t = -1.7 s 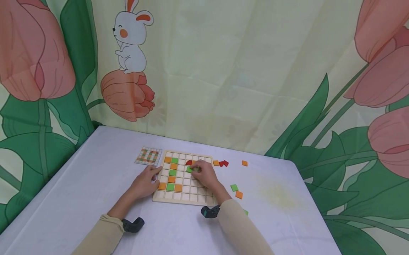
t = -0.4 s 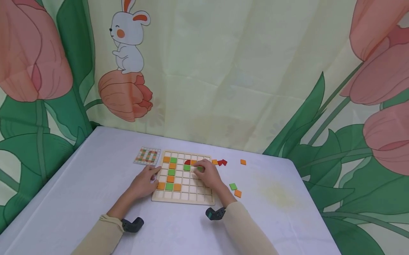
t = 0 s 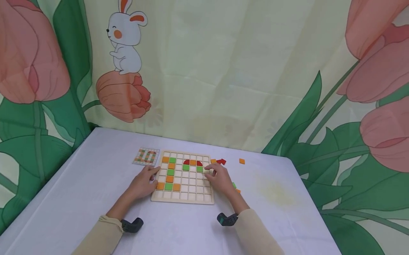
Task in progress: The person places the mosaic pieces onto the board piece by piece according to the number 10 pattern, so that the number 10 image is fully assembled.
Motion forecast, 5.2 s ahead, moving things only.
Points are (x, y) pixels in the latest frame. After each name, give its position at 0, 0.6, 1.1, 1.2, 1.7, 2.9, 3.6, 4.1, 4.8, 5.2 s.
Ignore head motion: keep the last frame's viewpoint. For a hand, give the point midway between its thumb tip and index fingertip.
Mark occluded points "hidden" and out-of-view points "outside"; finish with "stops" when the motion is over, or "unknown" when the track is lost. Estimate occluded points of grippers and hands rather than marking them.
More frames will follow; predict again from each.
orange square tile: (238, 191) (238, 191) (239, 190) (237, 191) (236, 193) (208, 177) (201, 176) stops
right hand: (206, 172) (225, 181) (235, 191) (237, 192) (238, 194) (211, 179) (202, 176) (202, 177) (214, 166) (216, 164)

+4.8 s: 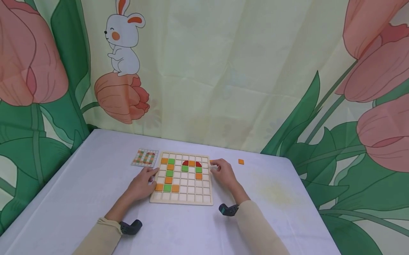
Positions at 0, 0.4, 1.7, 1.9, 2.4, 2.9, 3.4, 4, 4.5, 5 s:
orange square tile: (213, 162) (213, 162) (214, 166) (213, 166) (199, 170) (187, 176) stops
right hand: (212, 167) (215, 165) (215, 166) (214, 166) (200, 171) (189, 177) (186, 177) (186, 177) (197, 177) (212, 181)

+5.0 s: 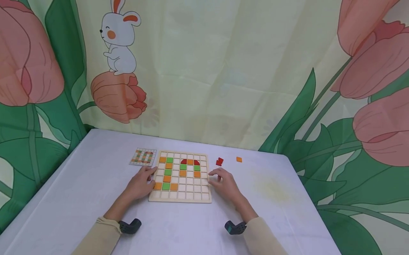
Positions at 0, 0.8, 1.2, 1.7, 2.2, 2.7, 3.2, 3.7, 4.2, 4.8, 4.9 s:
green square tile: (229, 184) (229, 184) (228, 184) (216, 183) (202, 183) (198, 181) stops
right hand: (210, 179) (230, 184) (229, 185) (218, 183) (204, 184) (199, 183) (198, 183) (209, 184) (223, 189) (235, 201) (237, 203)

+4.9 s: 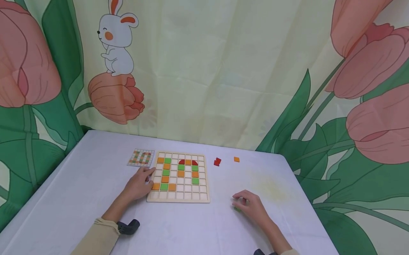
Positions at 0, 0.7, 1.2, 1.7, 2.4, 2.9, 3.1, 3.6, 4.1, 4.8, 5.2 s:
green square tile: (238, 208) (237, 206) (224, 199) (206, 189) (187, 182) (182, 183) (181, 181) stops
right hand: (235, 202) (238, 208) (224, 201) (206, 191) (187, 184) (184, 185) (184, 184) (183, 182) (191, 177) (209, 170) (214, 166)

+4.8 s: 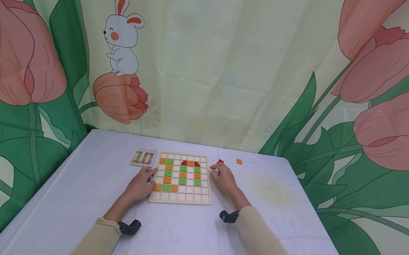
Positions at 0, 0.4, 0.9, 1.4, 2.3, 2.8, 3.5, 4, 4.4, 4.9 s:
red quarter-circle tile: (219, 165) (219, 165) (218, 165) (218, 170) (215, 179) (215, 181) (208, 186) (199, 189) stops
right hand: (211, 171) (217, 168) (218, 168) (217, 172) (216, 181) (215, 184) (207, 189) (198, 191) stops

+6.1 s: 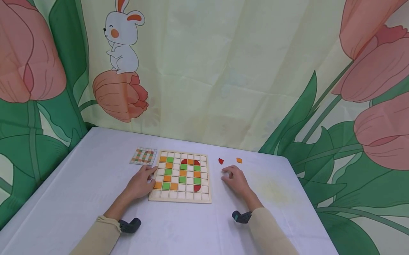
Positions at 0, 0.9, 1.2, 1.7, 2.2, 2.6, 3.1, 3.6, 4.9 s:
orange square tile: (239, 160) (239, 160) (239, 160) (238, 162) (234, 166) (234, 168) (228, 169) (220, 172) (194, 185)
right hand: (224, 175) (237, 165) (239, 163) (240, 163) (237, 167) (235, 169) (230, 170) (221, 172) (194, 187)

